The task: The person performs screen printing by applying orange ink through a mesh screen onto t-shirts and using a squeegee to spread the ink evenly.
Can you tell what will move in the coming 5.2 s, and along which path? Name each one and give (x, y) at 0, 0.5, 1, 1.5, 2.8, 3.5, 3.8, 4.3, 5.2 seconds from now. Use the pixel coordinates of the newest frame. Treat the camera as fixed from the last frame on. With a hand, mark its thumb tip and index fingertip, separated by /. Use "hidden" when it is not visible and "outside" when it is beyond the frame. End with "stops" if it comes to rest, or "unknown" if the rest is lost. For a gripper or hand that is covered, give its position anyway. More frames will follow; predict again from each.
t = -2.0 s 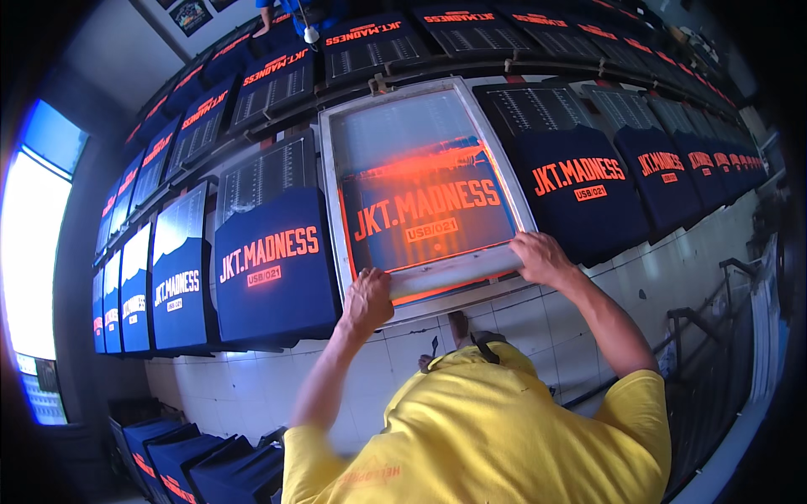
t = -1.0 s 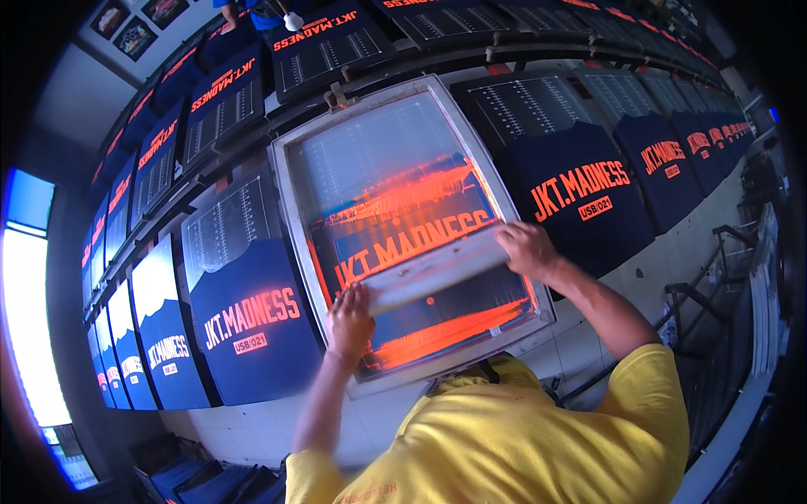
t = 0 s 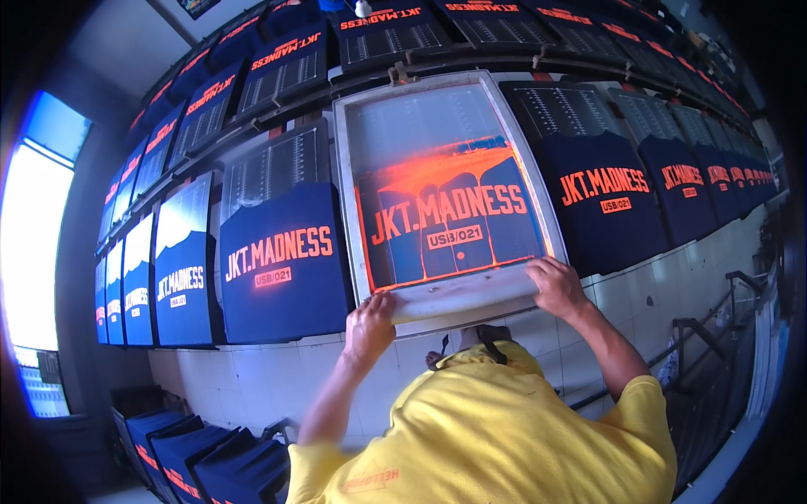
long metal squeegee: (462, 294) (448, 241) (433, 182) (463, 292) (439, 172) (468, 302) (464, 303) (466, 310) (458, 320)
left hand: (382, 317)/(389, 300) (372, 253)/(377, 238) (361, 197)/(367, 192) (383, 311)/(392, 292) (359, 192)/(365, 181) (396, 339)/(402, 312) (407, 342)/(397, 308) (356, 295)/(356, 296) (338, 302)/(342, 301)
right hand: (539, 284)/(532, 274) (520, 230)/(515, 221) (506, 173)/(501, 166) (542, 281)/(533, 271) (519, 154)/(516, 150) (534, 308)/(532, 288) (526, 311)/(536, 285) (562, 238)/(560, 229) (566, 238)/(564, 232)

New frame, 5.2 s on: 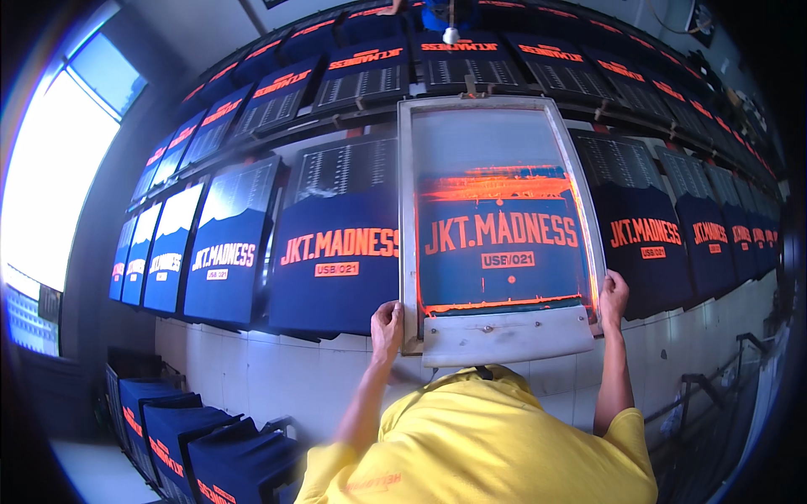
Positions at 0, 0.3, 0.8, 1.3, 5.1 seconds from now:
long metal squeegee: (507, 338) (432, 347) (352, 338) (345, 330) (327, 328)
framed mesh printing screen: (498, 217) (429, 227) (356, 235) (352, 230) (290, 244)
left hand: (398, 303)/(400, 304) (326, 309)/(331, 308) (272, 304)/(276, 306) (271, 296)/(277, 299) (220, 300)/(225, 293)
right hand: (608, 276)/(607, 271) (551, 286)/(551, 278) (464, 293)/(468, 285) (455, 284)/(459, 277) unknown

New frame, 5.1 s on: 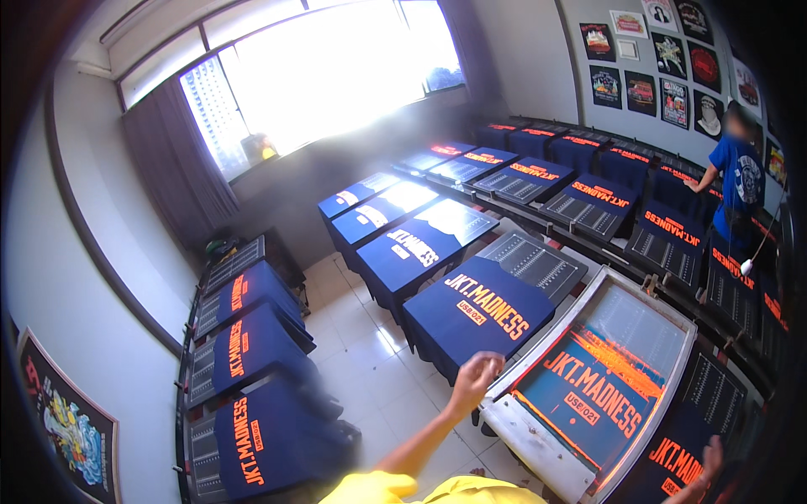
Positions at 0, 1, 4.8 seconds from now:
framed mesh printing screen: (599, 378) (589, 381) (615, 378)
left hand: (492, 362)/(499, 358) (486, 380)/(484, 378) (242, 394)/(261, 386)

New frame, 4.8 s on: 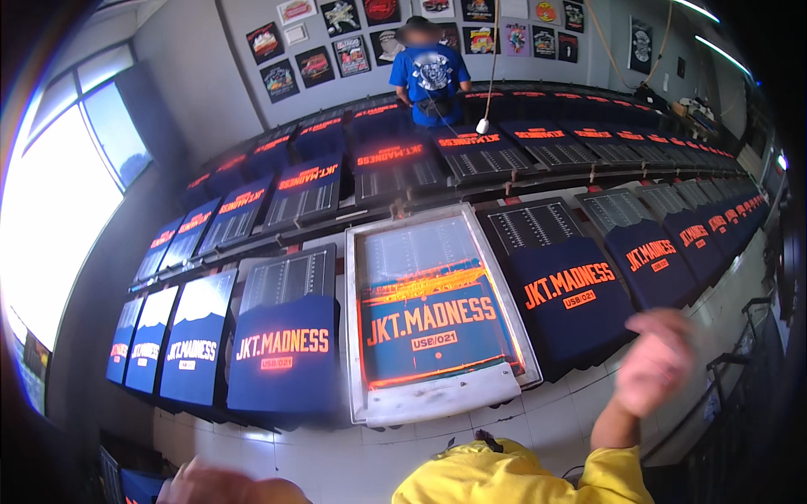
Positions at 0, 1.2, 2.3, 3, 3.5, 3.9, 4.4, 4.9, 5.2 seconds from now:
long metal squeegee: (444, 396) (444, 396) (439, 395) (433, 327) (420, 284) (420, 298) (444, 369) (434, 288) (438, 311)
right hand: (651, 359)/(649, 318) (514, 346)/(516, 332) (474, 406)/(455, 387) (447, 329)/(444, 318) (434, 284)/(425, 274) (435, 297)/(431, 292) (463, 361)/(459, 356) (449, 291)/(445, 280) (453, 313)/(450, 306)

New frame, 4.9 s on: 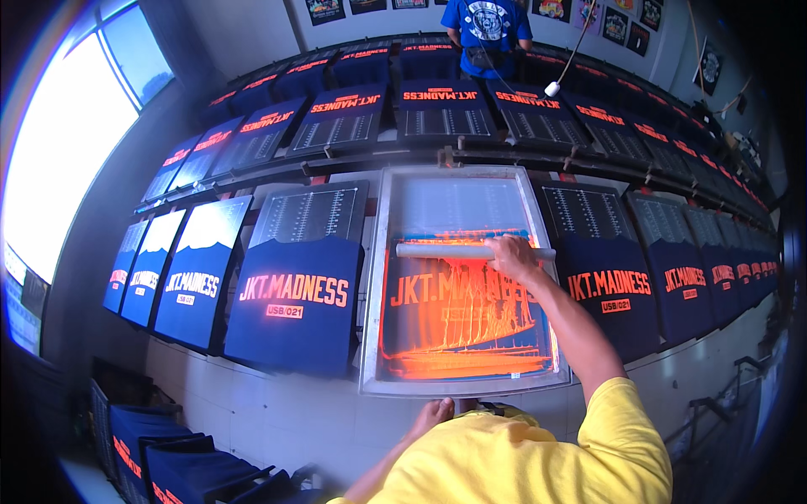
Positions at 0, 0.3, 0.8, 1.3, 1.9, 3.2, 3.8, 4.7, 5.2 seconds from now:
long metal squeegee: (474, 252) (474, 280) (469, 373) (469, 377) (469, 375) (470, 369) (471, 369) (472, 353) (475, 352)
left hand: (448, 396)/(447, 417) (446, 397)/(445, 417) (449, 395)/(447, 408) (445, 405)/(447, 408) (351, 350)/(350, 344) (395, 386)/(413, 365) (399, 375)/(406, 363) (401, 360)/(407, 349) (404, 358)/(408, 347)
right hand: (491, 261)/(489, 248) (492, 287)/(491, 279) (485, 387)/(489, 373) (484, 390)/(497, 367) (557, 332)/(556, 315) (538, 385)/(528, 351) (538, 376)/(542, 369) (544, 359)/(541, 355) (544, 361)/(539, 350)

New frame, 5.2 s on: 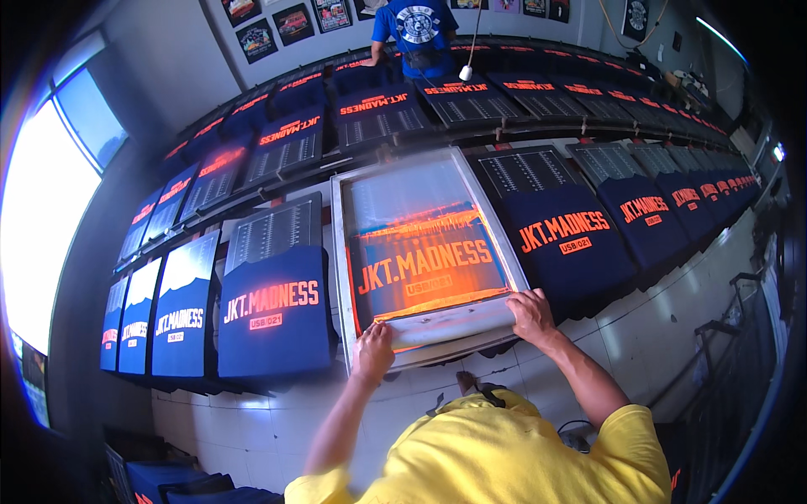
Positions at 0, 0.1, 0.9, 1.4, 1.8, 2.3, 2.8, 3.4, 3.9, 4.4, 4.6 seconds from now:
long metal squeegee: (450, 321) (449, 318) (454, 335) (449, 306) (459, 343) (451, 316) (450, 317) (450, 327) (443, 304) (422, 241) (417, 228)
left hand: (383, 341)/(385, 329) (381, 340)/(385, 329) (385, 351)/(387, 339) (380, 326)/(384, 323) (388, 364)/(392, 352) (384, 334)/(390, 326) (382, 333)/(386, 326) (382, 346)/(386, 330) (375, 324)/(380, 308) (365, 257)/(368, 252) (359, 244)/(362, 242)
right hand: (519, 313)/(510, 303) (519, 311)/(510, 301) (522, 320)/(515, 312) (517, 291)/(514, 291) (530, 328)/(521, 322) (516, 300)/(513, 300) (515, 298)/(513, 298) (520, 311)/(513, 308) (505, 277)/(503, 276) (482, 220)/(478, 219) (480, 208)/(479, 210)

